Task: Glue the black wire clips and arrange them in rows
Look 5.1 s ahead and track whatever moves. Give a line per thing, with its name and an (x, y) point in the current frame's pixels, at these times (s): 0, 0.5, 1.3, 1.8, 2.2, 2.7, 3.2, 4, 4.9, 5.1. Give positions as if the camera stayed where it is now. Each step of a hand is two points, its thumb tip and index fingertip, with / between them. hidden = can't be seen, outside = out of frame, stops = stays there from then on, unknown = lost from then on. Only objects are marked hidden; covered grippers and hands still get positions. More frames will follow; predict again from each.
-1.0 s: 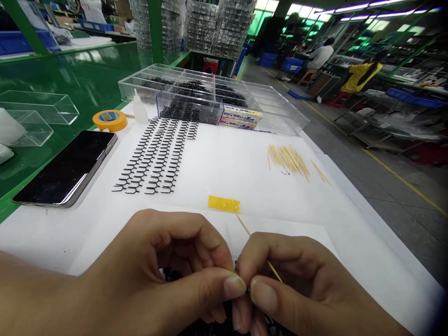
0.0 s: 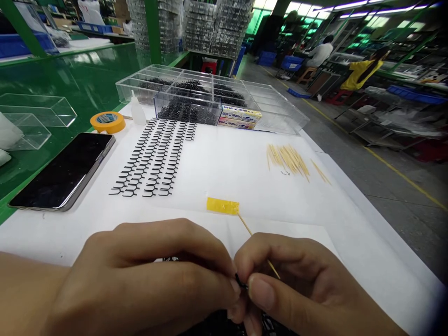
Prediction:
wooden toothpick: (259, 246) (258, 248) (252, 247) (256, 249) (255, 248) (255, 246) (254, 194) (241, 201) stops
black wire clip: (242, 283) (239, 290) (237, 294) (239, 295) (240, 295) (237, 288) (221, 230) (217, 227) stops
right hand: (239, 281)/(238, 290) (241, 288)/(240, 292) (232, 285)/(234, 293) (248, 277)/(220, 281) (239, 290)/(238, 299) (240, 291)/(242, 292) (257, 189)/(236, 178) (250, 187)/(243, 205) stops

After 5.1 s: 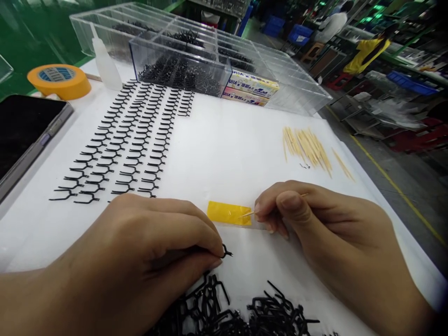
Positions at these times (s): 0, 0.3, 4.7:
left hand: (213, 248)/(226, 260) (214, 251)/(225, 266) (211, 257)/(220, 266)

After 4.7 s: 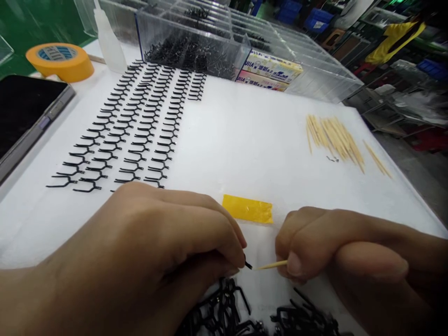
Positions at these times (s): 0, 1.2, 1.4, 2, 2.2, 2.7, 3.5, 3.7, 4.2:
wooden toothpick: hidden (277, 266) (276, 265) (278, 262) (309, 245) hidden hidden hidden hidden
black wire clip: (246, 264) (240, 268) (241, 267) (241, 267) (238, 265) (204, 85) (193, 105) (193, 105) (194, 99)
left hand: (227, 259)/(239, 272) (222, 240)/(248, 272) (222, 242)/(247, 269) (229, 242)/(248, 273) (231, 247)/(243, 274) (212, 71)/(206, 80) (194, 97)/(196, 83) stops

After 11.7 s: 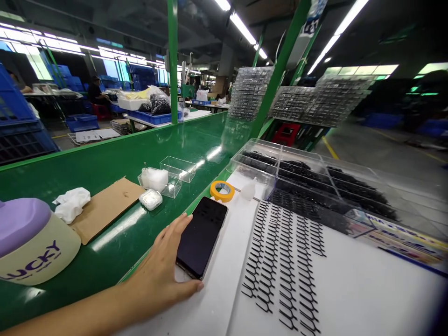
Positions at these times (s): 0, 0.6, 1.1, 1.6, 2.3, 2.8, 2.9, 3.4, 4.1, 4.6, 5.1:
left hand: (197, 279)/(189, 217) (193, 277)/(191, 219) (202, 279)/(197, 222) outside/(255, 305) unknown

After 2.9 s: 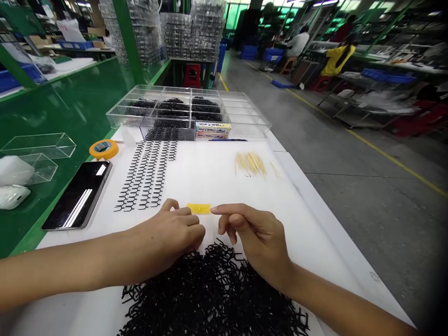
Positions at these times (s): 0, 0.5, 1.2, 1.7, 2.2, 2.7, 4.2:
wooden toothpick: hidden (224, 214) (214, 224) (210, 226) (212, 228) (211, 228) (210, 221)
black wire clip: hidden (204, 227) (204, 240) (203, 244) (204, 246) (205, 246) (204, 238)
left hand: (187, 238)/(196, 250) (206, 227)/(207, 227) (201, 238)/(202, 240) (199, 243)/(199, 247) (202, 245)/(203, 252) (200, 247)/(201, 250) (187, 251)/(202, 244)
right hand: (230, 211)/(213, 212) (215, 228)/(204, 227) (204, 239)/(198, 244) (202, 243)/(198, 248) (202, 248)/(198, 251) (202, 244)/(201, 251) (202, 238)/(204, 241)

